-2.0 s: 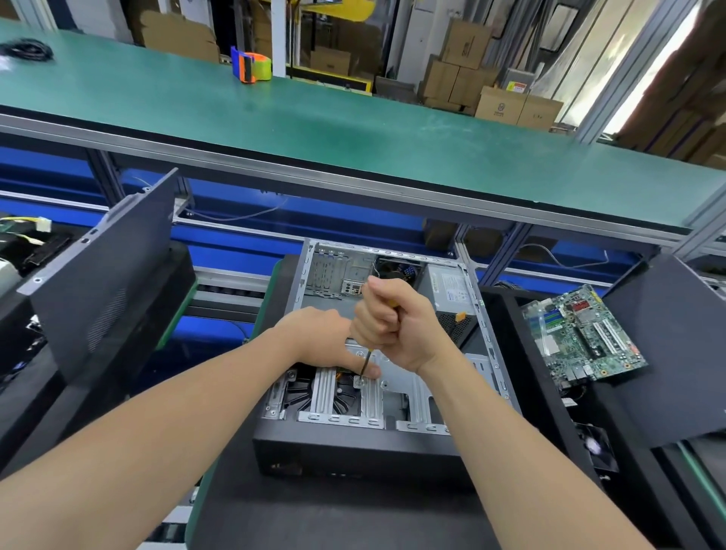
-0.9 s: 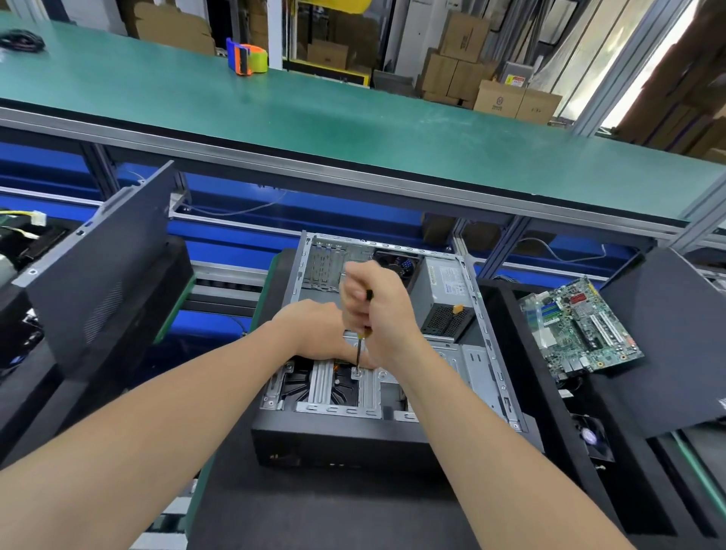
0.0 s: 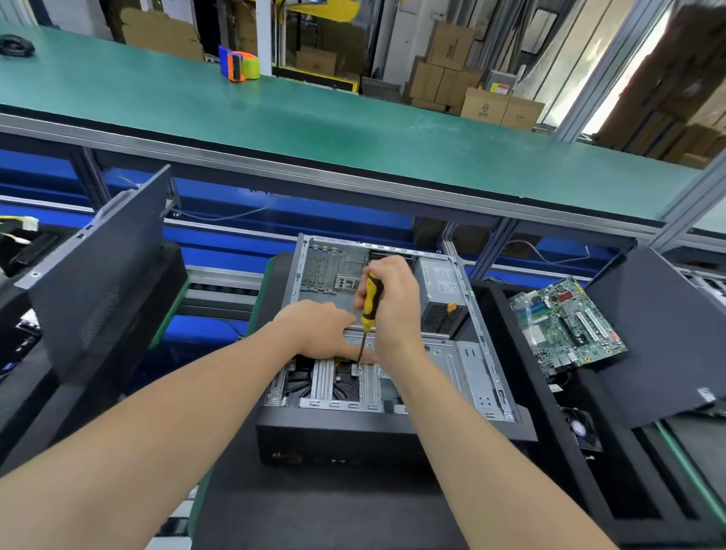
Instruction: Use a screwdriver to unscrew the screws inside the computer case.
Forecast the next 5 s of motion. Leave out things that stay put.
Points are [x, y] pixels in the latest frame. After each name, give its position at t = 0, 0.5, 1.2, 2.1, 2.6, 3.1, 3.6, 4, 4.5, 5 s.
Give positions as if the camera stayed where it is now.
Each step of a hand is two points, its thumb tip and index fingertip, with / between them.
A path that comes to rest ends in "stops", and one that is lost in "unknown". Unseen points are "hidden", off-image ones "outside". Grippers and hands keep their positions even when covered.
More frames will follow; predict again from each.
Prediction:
left hand: [381, 359]/[345, 336] [370, 353]/[335, 336] [381, 358]/[337, 340] [367, 353]/[335, 339] [383, 357]/[348, 347] [376, 349]/[338, 334] [367, 349]/[340, 334] [359, 335]/[335, 341] [382, 357]/[343, 342] [354, 346]/[334, 339]
right hand: [372, 270]/[370, 281] [375, 268]/[371, 289] [362, 263]/[363, 281] [362, 274]/[367, 297] [346, 274]/[363, 293] [391, 248]/[359, 278] [375, 252]/[377, 295] [326, 295]/[368, 307] [366, 278]/[367, 289] [405, 277]/[373, 278]

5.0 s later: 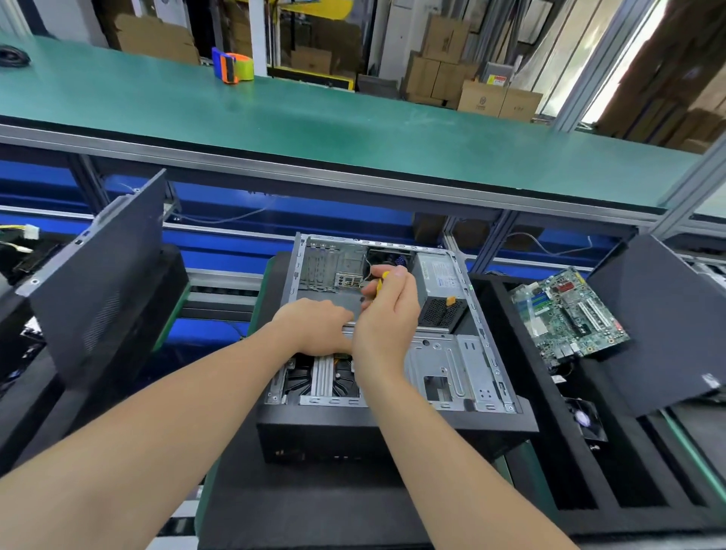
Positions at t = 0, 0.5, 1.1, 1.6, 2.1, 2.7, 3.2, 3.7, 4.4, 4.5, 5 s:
yellow and black screwdriver: [373, 313] [364, 328] [360, 318] [369, 320] [366, 325] [369, 311] [360, 317] [363, 314] [367, 312] [367, 312] [365, 319]
left hand: [353, 343]/[333, 337] [365, 341]/[337, 344] [382, 349]/[350, 334] [375, 348]/[338, 334] [382, 344]/[345, 345] [373, 358]/[353, 333] [377, 353]/[364, 354] [359, 343]/[350, 340] [376, 354]/[354, 349] [374, 358]/[352, 350] [373, 351]/[369, 348]
right hand: [400, 271]/[369, 274] [343, 274]/[366, 306] [346, 262]/[345, 288] [371, 262]/[371, 290] [334, 277]/[368, 299] [369, 249]/[356, 274] [339, 263]/[368, 285] [337, 266]/[356, 281] [371, 269]/[363, 275] [369, 268]/[368, 278] [337, 268]/[367, 287]

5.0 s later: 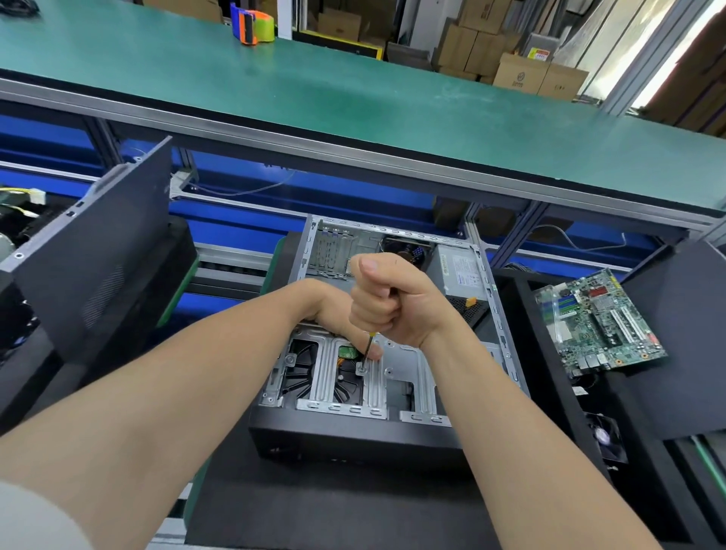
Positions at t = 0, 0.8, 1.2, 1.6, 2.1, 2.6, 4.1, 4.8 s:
yellow and black screwdriver: [374, 327] [383, 313] [377, 323] [359, 320] [370, 317] [373, 330] [371, 327] [397, 317]
left hand: [381, 353]/[377, 348] [377, 360]/[355, 343] [386, 356]/[372, 356] unknown
right hand: [345, 266]/[379, 290] [416, 255]/[385, 276] [362, 274]/[381, 301] [331, 271]/[338, 297] [383, 253]/[358, 283] [348, 284]/[388, 297] [347, 282]/[383, 296] [379, 252]/[413, 281]

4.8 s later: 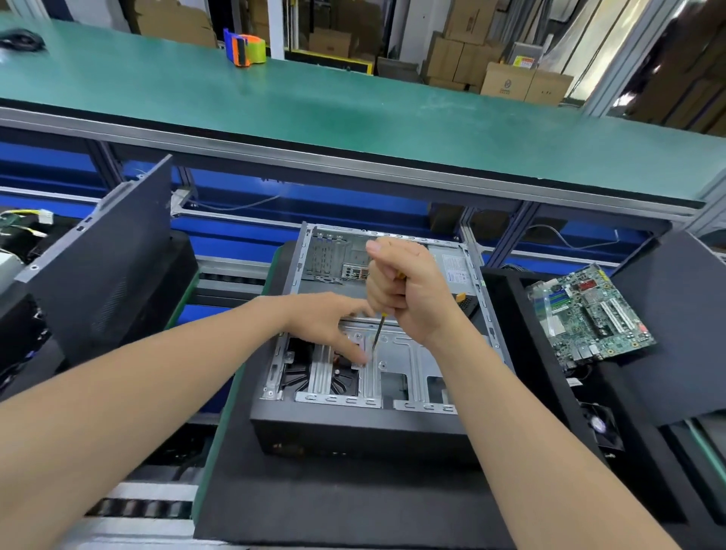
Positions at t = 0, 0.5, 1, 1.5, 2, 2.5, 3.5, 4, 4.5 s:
yellow and black screwdriver: [385, 308] [374, 318] [374, 314] [371, 319] [370, 321] [362, 315] [357, 317] [362, 308] [369, 316]
left hand: [369, 359]/[374, 318] [361, 349]/[386, 328] [371, 354]/[360, 327] [368, 354]/[370, 334] [364, 352]/[366, 344] [365, 355]/[365, 336] [367, 346]/[364, 342] [359, 351]/[357, 340] [376, 356]/[363, 345]
right hand: [365, 249]/[397, 274] [359, 258]/[386, 285] [359, 252]/[386, 280] [354, 261]/[381, 287] [357, 262]/[380, 290] [373, 250]/[352, 272] [349, 271]/[350, 281] [366, 265]/[353, 271] [351, 263]/[366, 285]

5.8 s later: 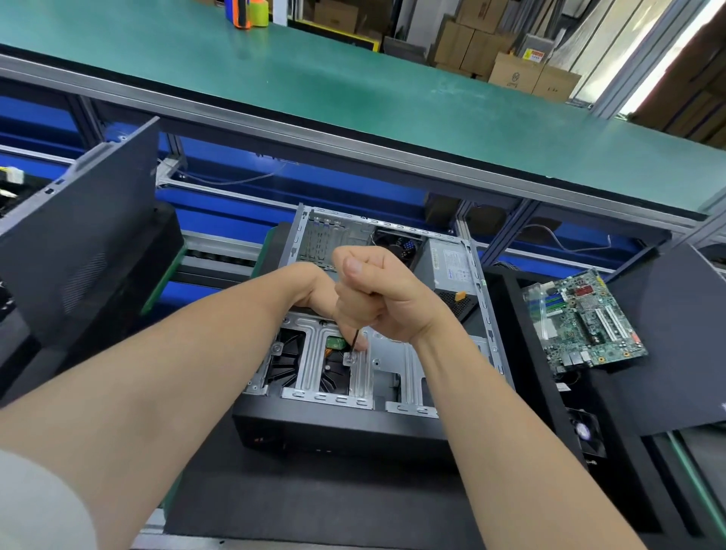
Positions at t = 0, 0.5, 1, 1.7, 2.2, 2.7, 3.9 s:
right hand: [329, 265]/[363, 280] [341, 262]/[361, 272] [347, 261]/[379, 270] [367, 309]/[354, 304] [355, 287]/[359, 285] [356, 298]/[362, 297] [349, 312]/[359, 311]

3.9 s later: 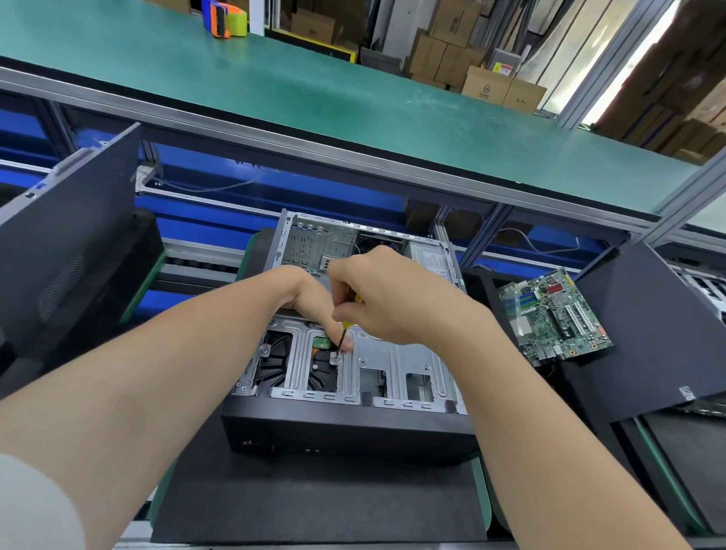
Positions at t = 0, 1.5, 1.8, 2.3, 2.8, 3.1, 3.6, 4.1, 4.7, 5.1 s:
left hand: [349, 343]/[342, 321] [350, 349]/[344, 327] [349, 350]/[349, 330] [347, 327]/[335, 321] [344, 343]/[342, 308] [329, 356]/[341, 298] [326, 356]/[336, 307] [330, 356]/[334, 312] [332, 357]/[342, 303] [326, 354]/[340, 315]
right hand: [335, 310]/[345, 309] [335, 306]/[355, 300] [370, 306]/[351, 315] [343, 314]/[334, 308] [345, 295]/[344, 292] [352, 297]/[352, 289] [341, 260]/[349, 274] [352, 250]/[369, 281] [354, 236]/[352, 270] [381, 231]/[340, 267]

